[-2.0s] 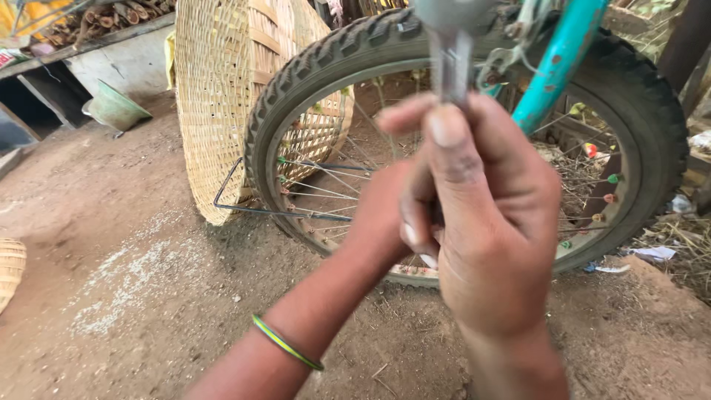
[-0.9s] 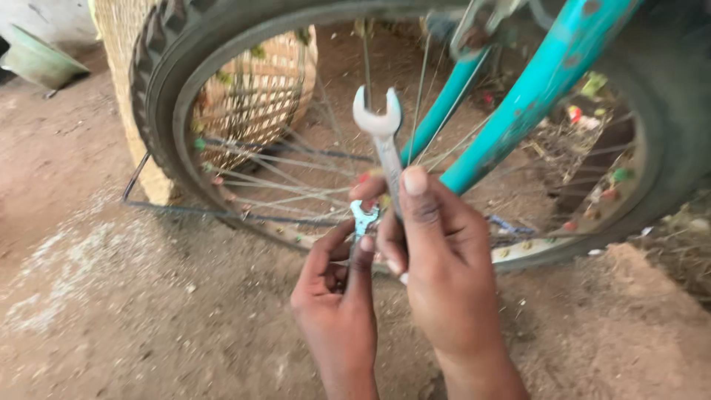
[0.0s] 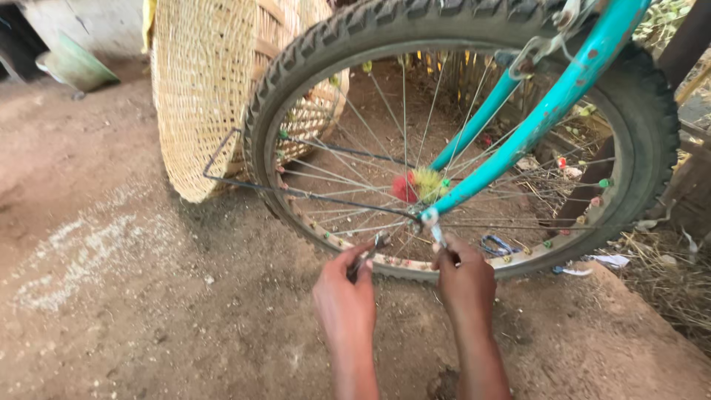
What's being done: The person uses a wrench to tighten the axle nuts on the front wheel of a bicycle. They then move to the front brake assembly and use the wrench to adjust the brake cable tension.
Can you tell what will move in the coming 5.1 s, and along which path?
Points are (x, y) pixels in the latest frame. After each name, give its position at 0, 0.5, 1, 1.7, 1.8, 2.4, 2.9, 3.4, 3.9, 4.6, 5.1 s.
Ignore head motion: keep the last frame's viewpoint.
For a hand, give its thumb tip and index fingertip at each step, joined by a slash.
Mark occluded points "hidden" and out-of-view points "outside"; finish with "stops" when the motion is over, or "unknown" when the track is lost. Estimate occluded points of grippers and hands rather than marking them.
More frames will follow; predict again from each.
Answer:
large open-ended wrench: (441, 243) (451, 248) (453, 244) (446, 240) (448, 235) (436, 235) (412, 245) (438, 266) (460, 239) (453, 229) (451, 230)
small silver wrench: (368, 254) (383, 246) (374, 248) (371, 236) (372, 250) (359, 250) (333, 254) (368, 251) (379, 243) (382, 249) (379, 242)
left hand: (365, 270)/(362, 247) (379, 258)/(381, 239) (371, 259)/(372, 243) (377, 243)/(385, 242) (391, 238)/(397, 239) (390, 238)/(390, 240) (362, 238)/(368, 237) (393, 243)/(387, 236) (378, 249)/(380, 250) (384, 253)/(385, 252) (380, 247)/(384, 246)
right hand: (441, 248)/(438, 254) (445, 254)/(446, 244) (454, 242)/(446, 234) (458, 237)/(451, 232) (463, 230)/(450, 222) (459, 232)/(463, 229) (463, 226)/(457, 212) (441, 275)/(440, 284) (471, 246)/(463, 237) (463, 237)/(456, 224) (459, 239)/(452, 223)

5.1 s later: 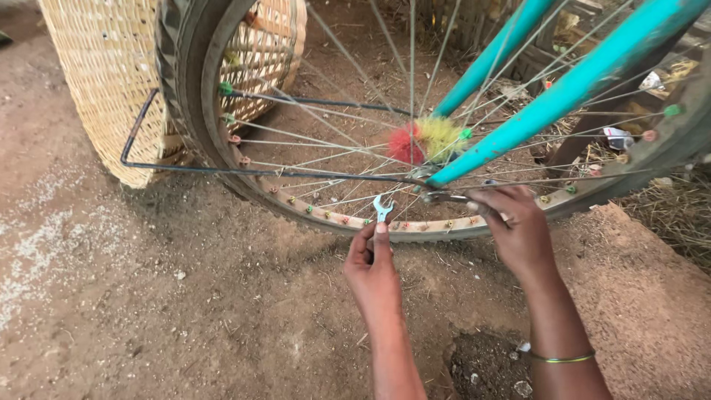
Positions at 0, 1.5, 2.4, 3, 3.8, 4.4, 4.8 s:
large open-ended wrench: (467, 199) (463, 203) (453, 212) (459, 210) (465, 203) (461, 209) (461, 208)
small silver wrench: (380, 222) (389, 224) (362, 229) (383, 217) (361, 228) (349, 232) (355, 226)
left hand: (383, 228)/(386, 226) (396, 231)/(400, 225) (367, 232)/(371, 230) (391, 225)/(398, 222) (368, 236)/(374, 232) (357, 241)/(363, 237) (366, 234)/(372, 227)
right hand: (478, 210)/(468, 191) (436, 204)/(455, 201) (430, 209)/(448, 209) (434, 205)/(454, 210) (441, 204)/(453, 202) (430, 207)/(452, 210) (435, 206)/(453, 208)

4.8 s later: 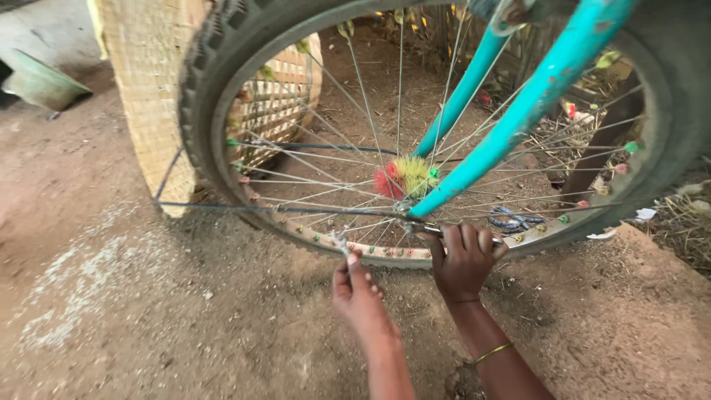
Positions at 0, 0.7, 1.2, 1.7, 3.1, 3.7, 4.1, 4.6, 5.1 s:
large open-ended wrench: (451, 234) (456, 235) (458, 235) (452, 238) (456, 234) (450, 235) (453, 238) (462, 238) (398, 294)
small silver wrench: (347, 252) (360, 253) (362, 253) (371, 252) (360, 259) (379, 255) (365, 248) (363, 256) (357, 253)
left hand: (357, 260)/(363, 253) (366, 263)/(372, 256) (368, 261)/(374, 255) (377, 260)/(381, 255) (368, 271)/(376, 262) (383, 262)/(390, 258) (371, 258)/(378, 252) (371, 266)/(379, 261) (361, 266)/(369, 261)
right hand: (425, 233)/(444, 234) (432, 238)/(444, 231) (431, 232)/(447, 232) (423, 234)/(443, 238) (425, 237)/(439, 232) (417, 234)/(442, 236) (422, 237)/(443, 237) (458, 241)/(472, 242) (382, 297)/(389, 299)

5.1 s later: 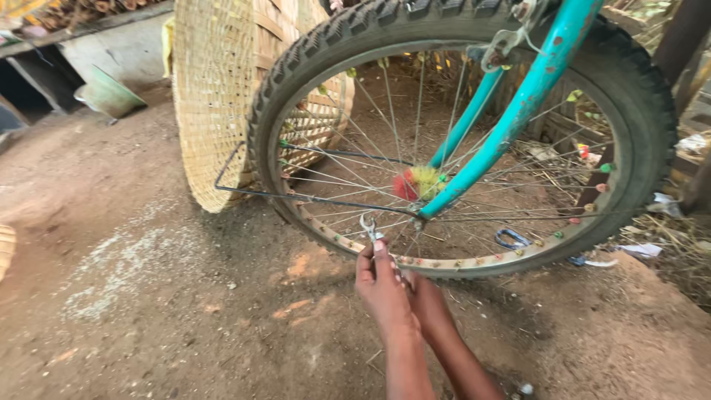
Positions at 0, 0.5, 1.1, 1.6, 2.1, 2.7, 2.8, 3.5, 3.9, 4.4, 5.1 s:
large open-ended wrench: (408, 283) (447, 215) (462, 237) (463, 238) (455, 237) (447, 243) (446, 242) (444, 242) (435, 243) (435, 246) (442, 256)
small silver wrench: (374, 237) (363, 234) (377, 238) (383, 241) (380, 240) (379, 245) (379, 245) (378, 247) (387, 246) (389, 245) (375, 249)
left hand: (377, 247)/(385, 244) (367, 243)/(374, 238) (383, 245)/(389, 240) (387, 247)/(393, 246) (386, 249)/(391, 244) (384, 252)/(389, 249) (383, 253)/(388, 249) (382, 256)/(389, 252) (393, 254)/(398, 251) (394, 253)/(399, 250) (381, 258)/(385, 253)
right hand: (394, 284)/(400, 288) (448, 227)/(441, 216) (480, 244)/(474, 238) (476, 246)/(468, 230) (462, 243)/(459, 231) (444, 246)/(441, 236) (440, 247)/(438, 236) (441, 242)/(432, 247) (435, 250)/(426, 257) (433, 251)/(426, 250) (439, 261)/(427, 262)

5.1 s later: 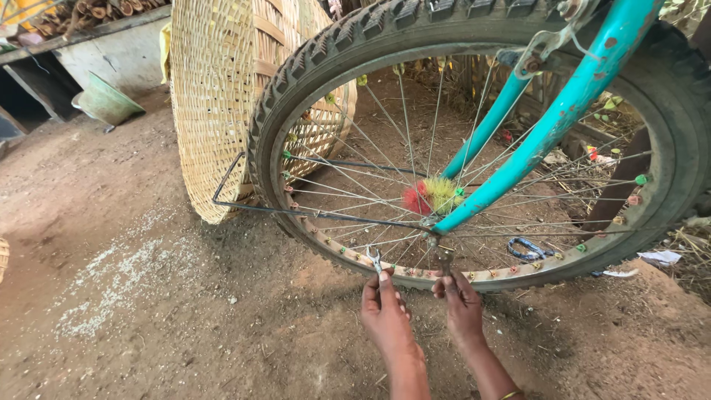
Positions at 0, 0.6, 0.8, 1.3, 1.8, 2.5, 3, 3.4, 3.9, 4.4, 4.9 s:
large open-ended wrench: (449, 273) (455, 260) (456, 259) (450, 257) (449, 255) (449, 254) (448, 251) (441, 254) (435, 267) stops
small silver wrench: (379, 269) (382, 272) (383, 271) (380, 270) (372, 277) (343, 284) (322, 297) (341, 277) (425, 272) (418, 268) (408, 253)
left hand: (385, 280)/(390, 273) (388, 280)/(394, 274) (388, 280)/(393, 274) (388, 281)/(391, 276) (379, 286)/(384, 281) (349, 293)/(355, 289) (330, 308)/(334, 304) (349, 287)/(355, 283) (430, 283)/(427, 281) (420, 279)/(416, 278) (407, 257)/(404, 253)
right hand: (445, 279)/(433, 279) (453, 264)/(446, 257) (455, 263)/(448, 254) (447, 261)/(439, 254) (443, 258)/(439, 256) (445, 249)/(449, 255) (444, 250)/(450, 253) (439, 254)/(443, 256) (434, 267)/(436, 271) (438, 268)/(436, 264) (434, 265)/(436, 265)

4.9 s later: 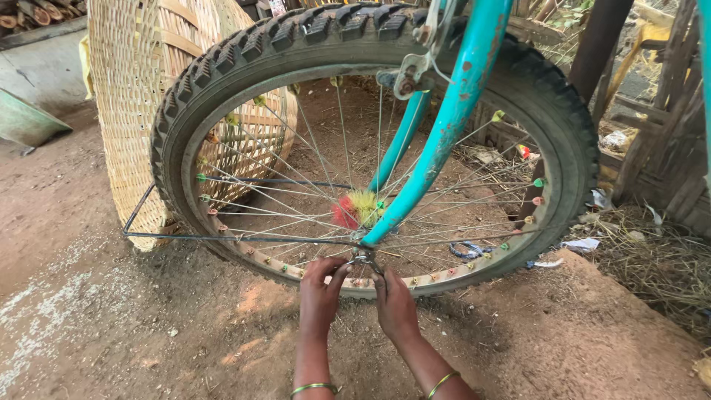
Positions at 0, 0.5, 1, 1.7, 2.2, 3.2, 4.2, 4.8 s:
large open-ended wrench: (378, 271) (380, 268) (383, 267) (381, 281) (360, 283) (418, 264) (401, 268) (389, 265)
small silver wrench: (349, 263) (364, 268) (370, 265) (348, 277) (267, 282) (320, 269) (347, 276) (338, 279)
left hand: (348, 268)/(345, 264) (367, 270)/(376, 271) (374, 270)/(389, 283) (348, 277)/(365, 300) (266, 286)/(292, 307) (320, 271)/(339, 299) (347, 278)/(363, 309) (338, 279)/(353, 310)
right hand: (376, 273)/(380, 272) (379, 270)/(377, 266) (378, 274)/(376, 278) (380, 293)/(381, 296) (350, 294)/(345, 314) (433, 278)/(427, 268) (401, 275)/(393, 270) (385, 273)/(378, 266)

